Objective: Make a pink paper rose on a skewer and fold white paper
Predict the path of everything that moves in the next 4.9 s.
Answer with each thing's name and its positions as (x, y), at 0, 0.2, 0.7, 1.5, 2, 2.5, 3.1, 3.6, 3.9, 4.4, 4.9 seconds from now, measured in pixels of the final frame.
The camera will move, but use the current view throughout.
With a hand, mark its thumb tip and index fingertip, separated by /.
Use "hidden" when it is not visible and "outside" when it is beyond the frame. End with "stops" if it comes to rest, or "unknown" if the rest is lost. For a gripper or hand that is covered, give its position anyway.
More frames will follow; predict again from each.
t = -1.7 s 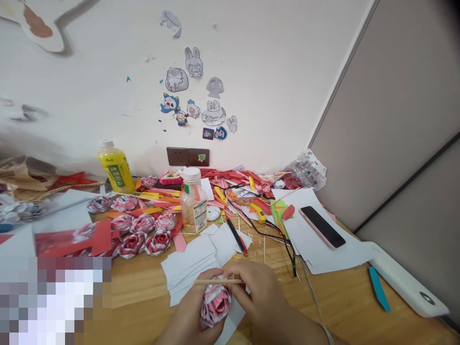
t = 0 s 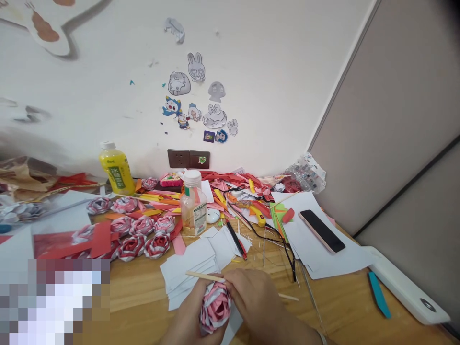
pink and white paper rose: (215, 307) (214, 307) (215, 307) (216, 309) (215, 308) (215, 310) (216, 311) (213, 306) (208, 298) (202, 286) (215, 305)
wooden stick: (221, 280) (224, 278) (229, 287) (229, 290) (228, 289) (224, 295) (225, 296) (224, 292) (229, 285) (232, 285) (220, 283)
left hand: (225, 313)/(229, 282) (223, 312)/(226, 283) (220, 310)/(224, 279) (217, 315)/(228, 281) (218, 315)/(229, 281) (217, 317)/(228, 279) (218, 319)/(228, 281) (220, 311)/(226, 278) (220, 300)/(218, 273) (218, 287)/(208, 259) (227, 305)/(240, 288)
right hand: (230, 284)/(223, 286) (229, 282)/(225, 279) (232, 287)/(226, 284) (231, 288)/(226, 286) (231, 289)/(225, 286) (231, 290)/(223, 286) (232, 290)/(224, 287) (230, 291)/(221, 281) (227, 290)/(213, 277) (226, 288)/(214, 272) (228, 284)/(222, 284)

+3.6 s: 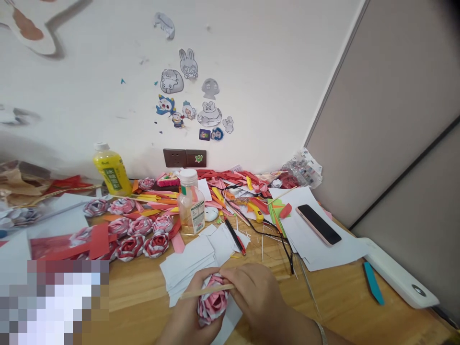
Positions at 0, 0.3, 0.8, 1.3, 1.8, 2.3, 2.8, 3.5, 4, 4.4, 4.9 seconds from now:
pink and white paper rose: (213, 301) (208, 294) (201, 282) (214, 300) (217, 306) (219, 309) (217, 306) (218, 308) (215, 289) (211, 294) (213, 296)
wooden stick: (223, 287) (228, 280) (231, 280) (219, 278) (221, 283) (221, 284) (220, 284) (221, 286) (224, 268) (223, 275) (221, 275)
left hand: (220, 306)/(225, 274) (219, 295)/(217, 269) (217, 283)/(206, 256) (226, 300)/(239, 283) (226, 307)/(242, 285) (225, 315)/(227, 268) (219, 314)/(223, 268) (227, 313)/(230, 273) (222, 299)/(216, 268) (223, 292)/(217, 277) (225, 297)/(219, 284)
right hand: (228, 286)/(220, 277) (226, 285)/(212, 273) (225, 283)/(213, 269) (227, 279)/(221, 280) (225, 283)/(221, 286) (228, 283)/(227, 288) (226, 288)/(225, 290) (225, 288)/(224, 290) (230, 269)/(224, 274) (224, 280)/(223, 284) (227, 281)/(221, 285)

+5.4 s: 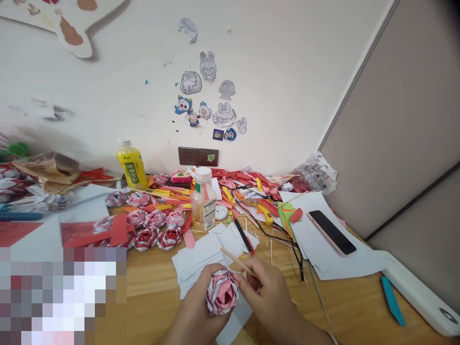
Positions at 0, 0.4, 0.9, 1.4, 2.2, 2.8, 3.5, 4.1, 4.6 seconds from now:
pink and white paper rose: (223, 292) (222, 292) (221, 293) (221, 292) (221, 295) (219, 288) (217, 286) (219, 285) (214, 274)
wooden stick: (244, 266) (243, 274) (238, 280) (242, 272) (237, 280) (240, 272) (243, 275) (243, 264) (235, 268)
left hand: (232, 295)/(231, 276) (230, 295)/(231, 277) (228, 297)/(228, 276) (230, 294)/(229, 276) (228, 295)/(229, 276) (229, 290)/(228, 272) (231, 291)/(227, 271) (232, 298)/(225, 268) (225, 280)/(213, 252)
right hand: (237, 275)/(237, 278) (236, 275)/(234, 282) (239, 279)/(230, 276) (237, 273)/(235, 276) (240, 279)/(231, 278) (237, 276)/(233, 272) (237, 275)/(235, 289) (239, 270)/(232, 267) (233, 274)/(225, 275)

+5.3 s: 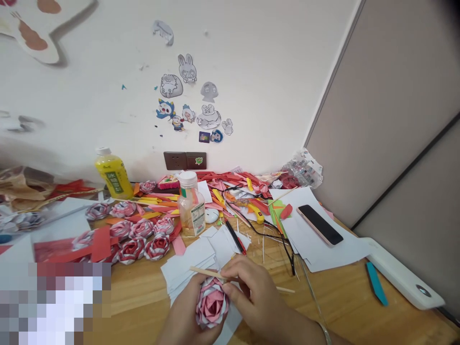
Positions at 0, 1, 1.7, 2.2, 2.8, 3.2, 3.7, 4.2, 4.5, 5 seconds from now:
pink and white paper rose: (213, 303) (214, 304) (212, 304) (213, 308) (213, 307) (214, 309) (213, 308) (214, 310) (214, 309) (209, 294)
wooden stick: (223, 277) (220, 278) (219, 281) (220, 283) (229, 276) (231, 283) (224, 291) (229, 288) (227, 293) (236, 275)
left hand: (219, 305)/(220, 281) (221, 307)/(219, 282) (220, 305)/(217, 286) (219, 311)/(216, 288) (219, 309)/(220, 284) (217, 309)/(222, 288) (219, 311)/(221, 281) (220, 311)/(223, 284) (217, 314)/(220, 281) (221, 296)/(208, 267)
right hand: (226, 285)/(220, 280) (228, 284)/(221, 289) (226, 287)/(219, 288) (225, 285)/(222, 289) (224, 286)/(223, 281) (228, 286)/(224, 289) (228, 289)/(219, 284) (229, 289)/(222, 287) (228, 290)/(217, 289) (230, 282)/(214, 282)

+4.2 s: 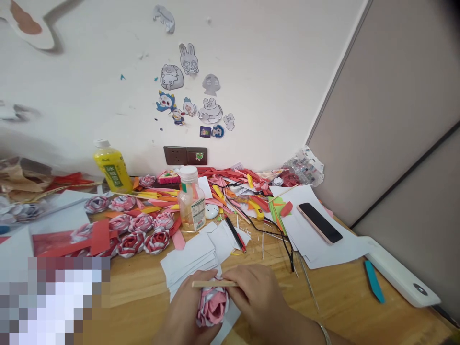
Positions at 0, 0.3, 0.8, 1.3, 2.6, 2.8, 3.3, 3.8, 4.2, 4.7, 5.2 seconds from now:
pink and white paper rose: (213, 305) (212, 304) (208, 289) (203, 282) (213, 297) (213, 297) (213, 299) (213, 297) stops
wooden stick: (229, 284) (226, 288) (235, 271) (229, 277) (223, 275) (221, 274) (221, 275) (236, 273) (235, 281) (230, 286) (240, 276)
left hand: (218, 306)/(222, 279) (216, 308)/(219, 277) (220, 292)/(207, 263) (221, 286)/(210, 261) (221, 298)/(220, 280) (220, 298)/(219, 276) (219, 299)/(220, 281) (217, 299)/(217, 273) stops
right hand: (229, 284)/(221, 282) (227, 286)/(216, 284) (229, 277)/(214, 277) (216, 292)/(221, 284) (229, 276)/(225, 285) (228, 284)/(222, 281) (228, 279)/(222, 280) (227, 278)/(226, 275) (227, 278)/(224, 280) (227, 281)/(218, 277) (225, 277)/(225, 282)

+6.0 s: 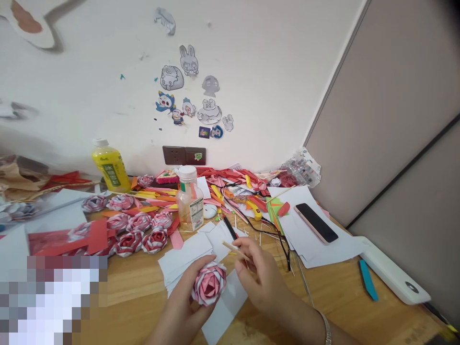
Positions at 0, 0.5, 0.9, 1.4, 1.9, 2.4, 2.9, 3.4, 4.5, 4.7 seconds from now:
pink and white paper rose: (209, 284) (212, 293) (213, 299) (214, 299) (214, 286) (213, 289) (211, 287) (212, 284) (213, 271) (213, 285)
wooden stick: (243, 255) (222, 270) (219, 277) (217, 278) (220, 268) (221, 269) (237, 258) (236, 262) (236, 256) (236, 261)
left hand: (217, 289)/(213, 262) (221, 306)/(216, 266) (219, 303)/(222, 279) (220, 305)/(218, 275) (222, 293)/(218, 271) (219, 292)/(213, 273) (219, 291)/(210, 267) (220, 289)/(211, 266) (223, 292)/(213, 256) (222, 297)/(215, 266)
right hand: (239, 262)/(231, 249) (226, 270)/(220, 272) (222, 278)/(220, 282) (225, 280)/(223, 282) (225, 270)/(223, 272) (226, 267)/(221, 274) (227, 270)/(227, 267) (225, 269)/(227, 278) (226, 268)/(226, 267) (227, 268)/(223, 272)

